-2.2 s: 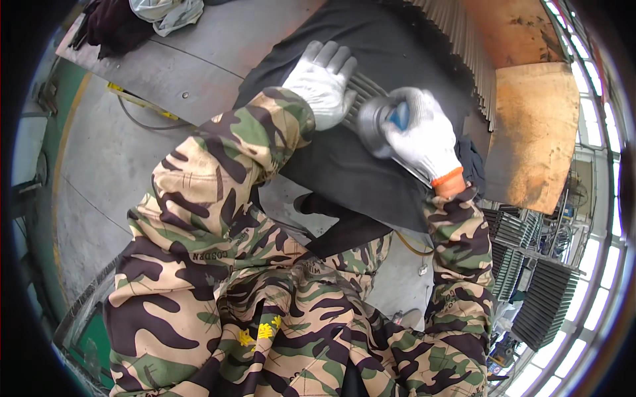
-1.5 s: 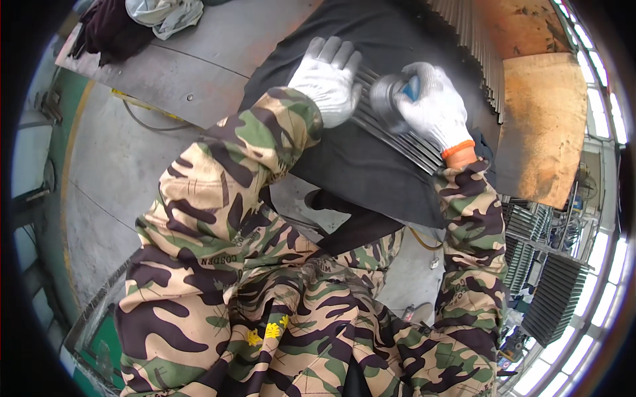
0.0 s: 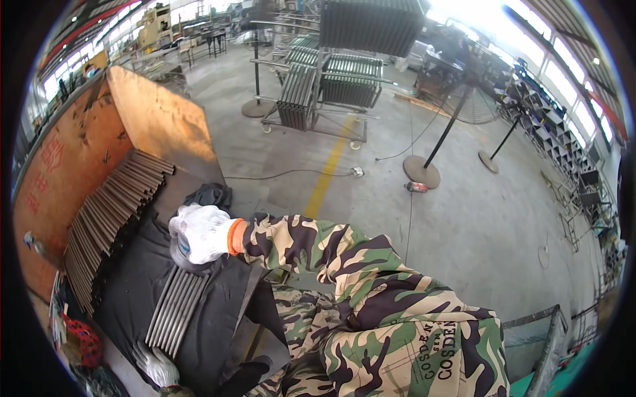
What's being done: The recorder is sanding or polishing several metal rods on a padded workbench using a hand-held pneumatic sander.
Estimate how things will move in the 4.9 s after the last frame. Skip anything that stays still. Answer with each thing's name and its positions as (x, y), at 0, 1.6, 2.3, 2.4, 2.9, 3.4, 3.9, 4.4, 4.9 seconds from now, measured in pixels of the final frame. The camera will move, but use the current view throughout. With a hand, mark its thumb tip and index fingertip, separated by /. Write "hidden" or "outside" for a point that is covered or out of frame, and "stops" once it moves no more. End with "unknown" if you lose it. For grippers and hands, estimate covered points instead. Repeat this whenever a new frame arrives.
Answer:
blue and silver pneumatic sander: (189, 251) (242, 208) (190, 209) (187, 208) (186, 208) (184, 211) (167, 216) stops
small batch of metal rods: (178, 308) (160, 327) (186, 311) (187, 310) (189, 313) (188, 314) (177, 315) (175, 321) (174, 313)
left hand: (152, 348)/(136, 341) (138, 353)/(129, 349) (169, 343)/(149, 339) (167, 345)/(147, 340) (168, 352)/(149, 346) (169, 350)/(148, 345) (187, 348)/(149, 340) (179, 358)/(152, 349) (181, 357)/(144, 345)
right hand: (193, 250)/(177, 233) (255, 224)/(246, 197) (200, 204)/(189, 188) (194, 206)/(185, 189) (183, 198)/(180, 189) (172, 205)/(167, 184) (203, 290)/(169, 273) (212, 286)/(195, 264) (184, 292)/(171, 265)

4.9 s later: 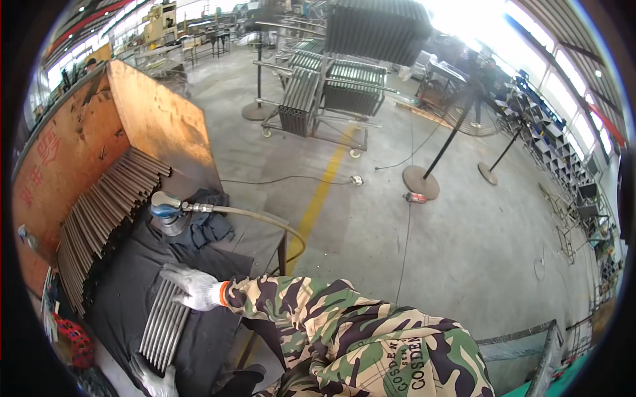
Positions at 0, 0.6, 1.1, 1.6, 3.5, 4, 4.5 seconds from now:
small batch of metal rods: (165, 323) (161, 332) (161, 337) (155, 355) (165, 335) stops
left hand: (172, 368)/(134, 353) (171, 371)/(133, 355) (176, 360)/(142, 359) (151, 370)/(135, 364) unknown
right hand: (175, 302)/(162, 274) (169, 305)/(154, 284) (185, 292)/(166, 273) (167, 306)/(154, 287) (216, 293)/(209, 280) (220, 290)/(214, 276) (236, 285)/(225, 273)

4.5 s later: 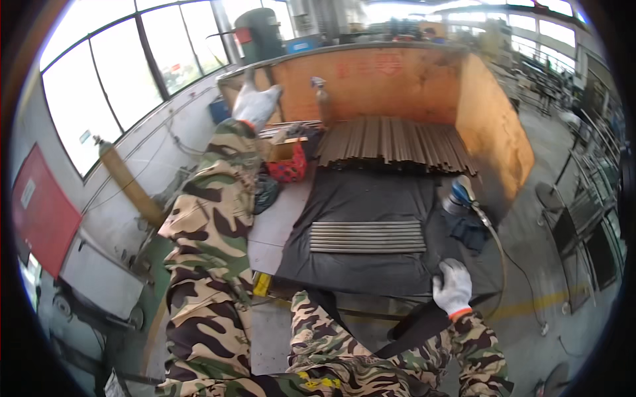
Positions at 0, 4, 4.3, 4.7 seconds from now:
right hand: (433, 278)/(439, 264) (415, 270)/(422, 264) (447, 251)/(446, 240) (450, 198)/(462, 176)

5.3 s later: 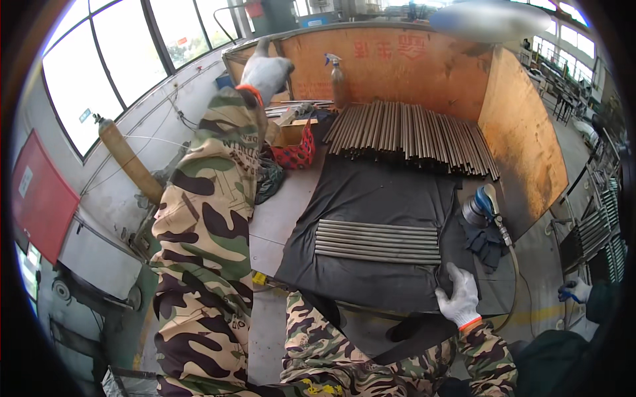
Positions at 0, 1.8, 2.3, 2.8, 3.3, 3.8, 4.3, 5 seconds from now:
left hand: (287, 72)/(275, 49) (253, 79)/(241, 57) (259, 84)/(247, 57) (260, 61)/(268, 57) (264, 61)/(270, 54) (260, 68)/(263, 57) (257, 68)/(262, 61) (268, 60)/(264, 51)
right hand: (436, 293)/(451, 265) (431, 285)/(438, 267) (438, 287)/(444, 270) stops

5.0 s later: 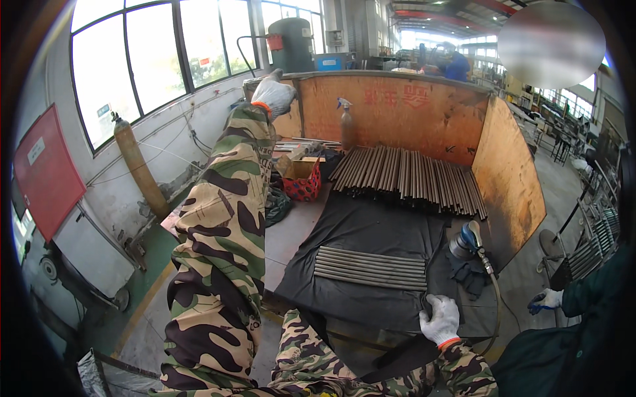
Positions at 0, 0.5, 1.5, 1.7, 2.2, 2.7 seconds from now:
left hand: (287, 99)/(285, 90) (296, 98)/(293, 73) (343, 269)/(347, 227) (350, 277)/(350, 238) (346, 290)/(353, 248) (346, 288)/(354, 248)

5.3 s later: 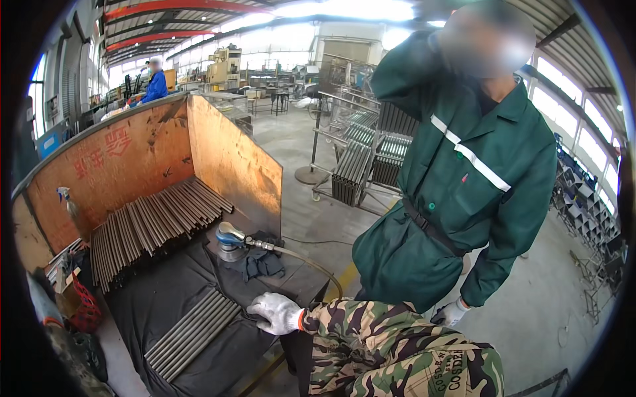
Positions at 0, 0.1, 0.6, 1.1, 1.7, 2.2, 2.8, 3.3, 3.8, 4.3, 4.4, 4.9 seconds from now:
right hand: (258, 326)/(248, 311) (255, 328)/(244, 314) (255, 328)/(245, 314) (257, 328)/(246, 314) (258, 327)/(246, 313) (274, 317)/(262, 304) (252, 329)/(242, 316) (259, 327)/(247, 313) stops

